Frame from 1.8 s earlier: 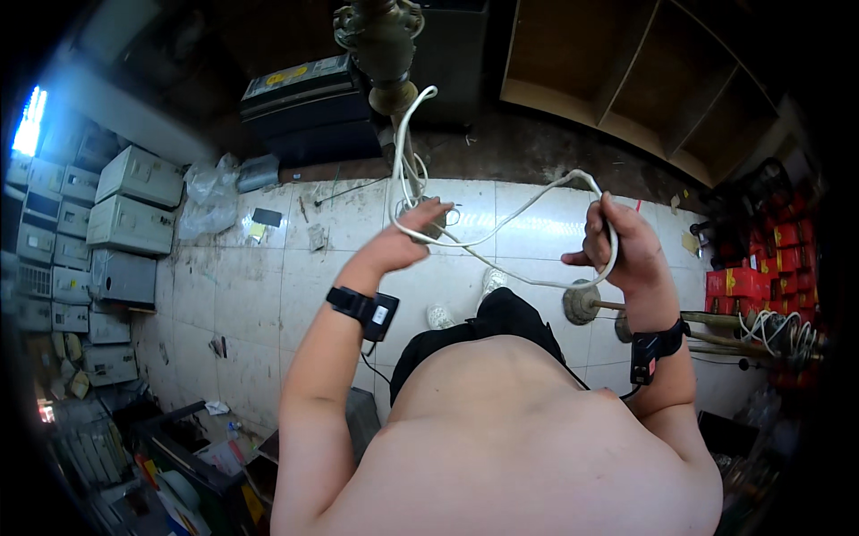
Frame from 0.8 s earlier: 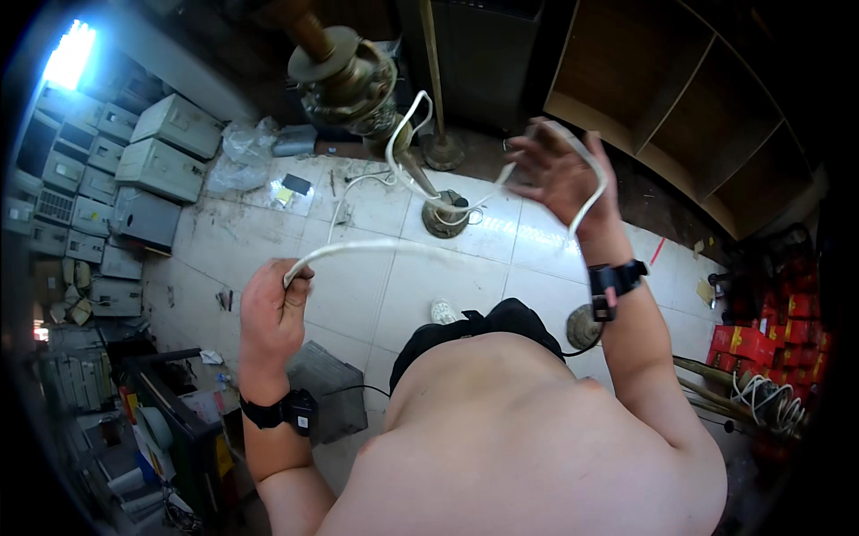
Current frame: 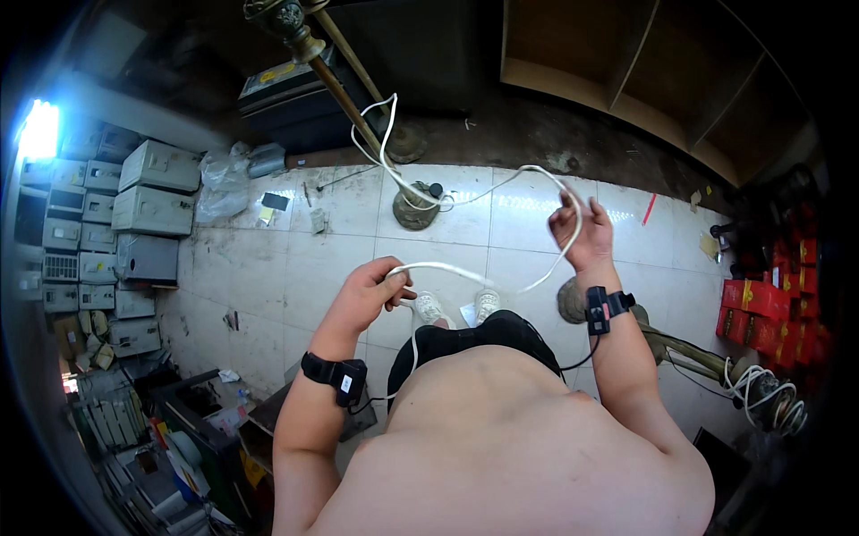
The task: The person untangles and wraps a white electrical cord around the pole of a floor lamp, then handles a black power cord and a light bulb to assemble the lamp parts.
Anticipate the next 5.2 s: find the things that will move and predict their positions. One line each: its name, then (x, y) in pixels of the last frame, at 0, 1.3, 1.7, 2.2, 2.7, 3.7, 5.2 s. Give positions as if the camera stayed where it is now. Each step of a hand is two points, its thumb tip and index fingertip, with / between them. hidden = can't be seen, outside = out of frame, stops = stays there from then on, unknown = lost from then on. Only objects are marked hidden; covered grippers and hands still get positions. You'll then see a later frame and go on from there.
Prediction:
white electrical cord: (534, 170) (441, 134) (388, 85) (351, 109) (378, 208) (483, 163) (259, 282)
left hand: (407, 279)/(412, 289) (383, 190)/(401, 184) (288, 141)/(291, 135) (315, 99)/(320, 80) (252, 226)/(245, 230) (481, 219)/(487, 183) (231, 289)/(232, 303)
right hand: (591, 200)/(565, 186) (424, 131)/(422, 135) (376, 85)/(380, 83) (331, 85)/(325, 82) (426, 111)/(426, 111) (485, 161)/(473, 158) (469, 161)/(462, 172)

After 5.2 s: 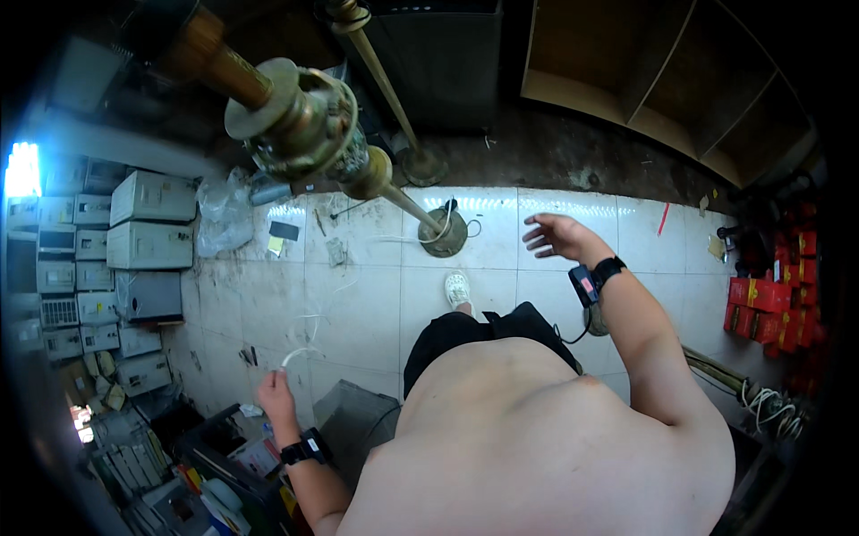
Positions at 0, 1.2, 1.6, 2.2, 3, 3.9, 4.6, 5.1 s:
white electrical cord: (302, 348) (743, 237) (745, 225) (589, 264) (488, 240) (529, 219) (675, 188) (626, 203)
ornate brass floor lamp with dangling bulb: (368, 173) (368, 173) (368, 173) (385, 122) (216, 333) (301, 247) (263, 186) (355, 182)
left hand: (277, 366)/(280, 379) (397, 297)/(393, 288) (406, 225)/(388, 211) (399, 148)/(391, 152) unknown
right hand: (533, 216)/(522, 224) (765, 284)/(765, 261) unknown

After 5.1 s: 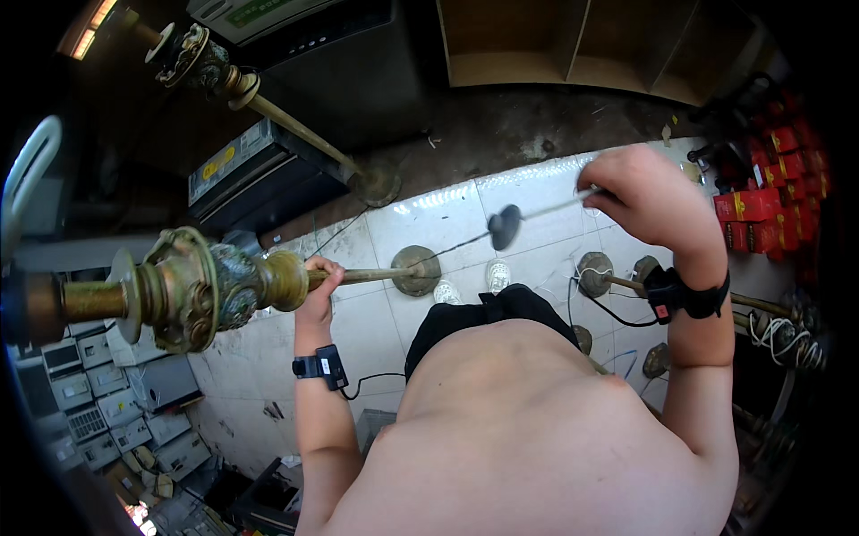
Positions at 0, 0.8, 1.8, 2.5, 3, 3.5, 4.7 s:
white electrical cord: (570, 201) (347, 154) (325, 171) (365, 158) (412, 114) (184, 99) hidden
ornate brass floor lamp with dangling bulb: (285, 281) (328, 236) (288, 286) (278, 319) (278, 319) (278, 319) (335, 232)
left hand: (341, 272)/(330, 272) (367, 238)/(348, 210) (294, 264)/(291, 246) (261, 232)/(263, 227) (230, 244)/(233, 249) (241, 251)/(253, 255) (374, 212)/(359, 188)
right hand: (595, 201)/(595, 189) (353, 161)/(363, 148) (336, 182)/(336, 176) (280, 180)/(265, 167) (498, 104)/(508, 105) unknown

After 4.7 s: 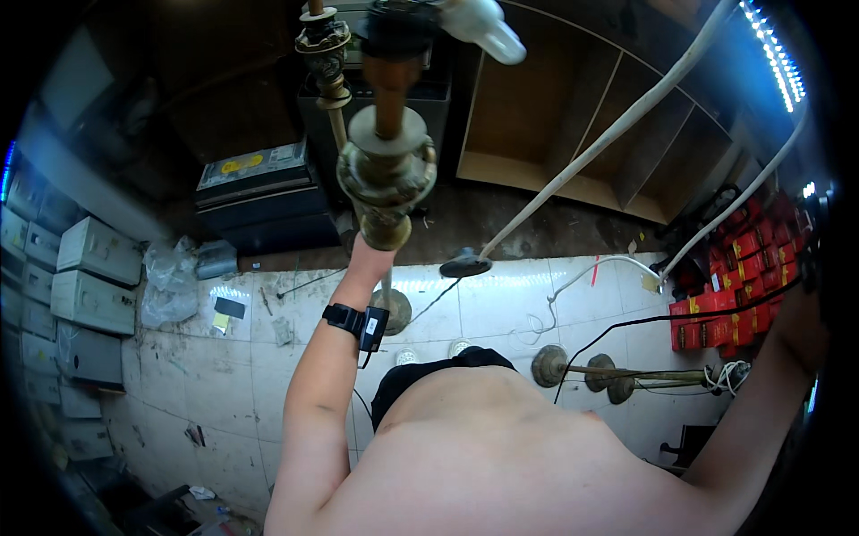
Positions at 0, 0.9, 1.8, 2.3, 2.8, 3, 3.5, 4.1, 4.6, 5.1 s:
white electrical cord: hidden hidden hidden hidden (657, 237) (637, 229) (569, 205) (365, 146) (371, 189) (453, 119)
ornate brass floor lamp with dangling bulb: (385, 228) (477, 231) (475, 248) (476, 238) (461, 234) (467, 243) (468, 251) (459, 255) (456, 252) (450, 243)
left hand: (405, 233)/(397, 212) (430, 230)/(462, 192) (476, 295)/(445, 217) (480, 275)/(473, 224) (472, 266)/(465, 223) (475, 281)/(472, 231) (466, 294)/(475, 250) (469, 290)/(467, 215) (469, 280)/(467, 234) (473, 275)/(466, 230)

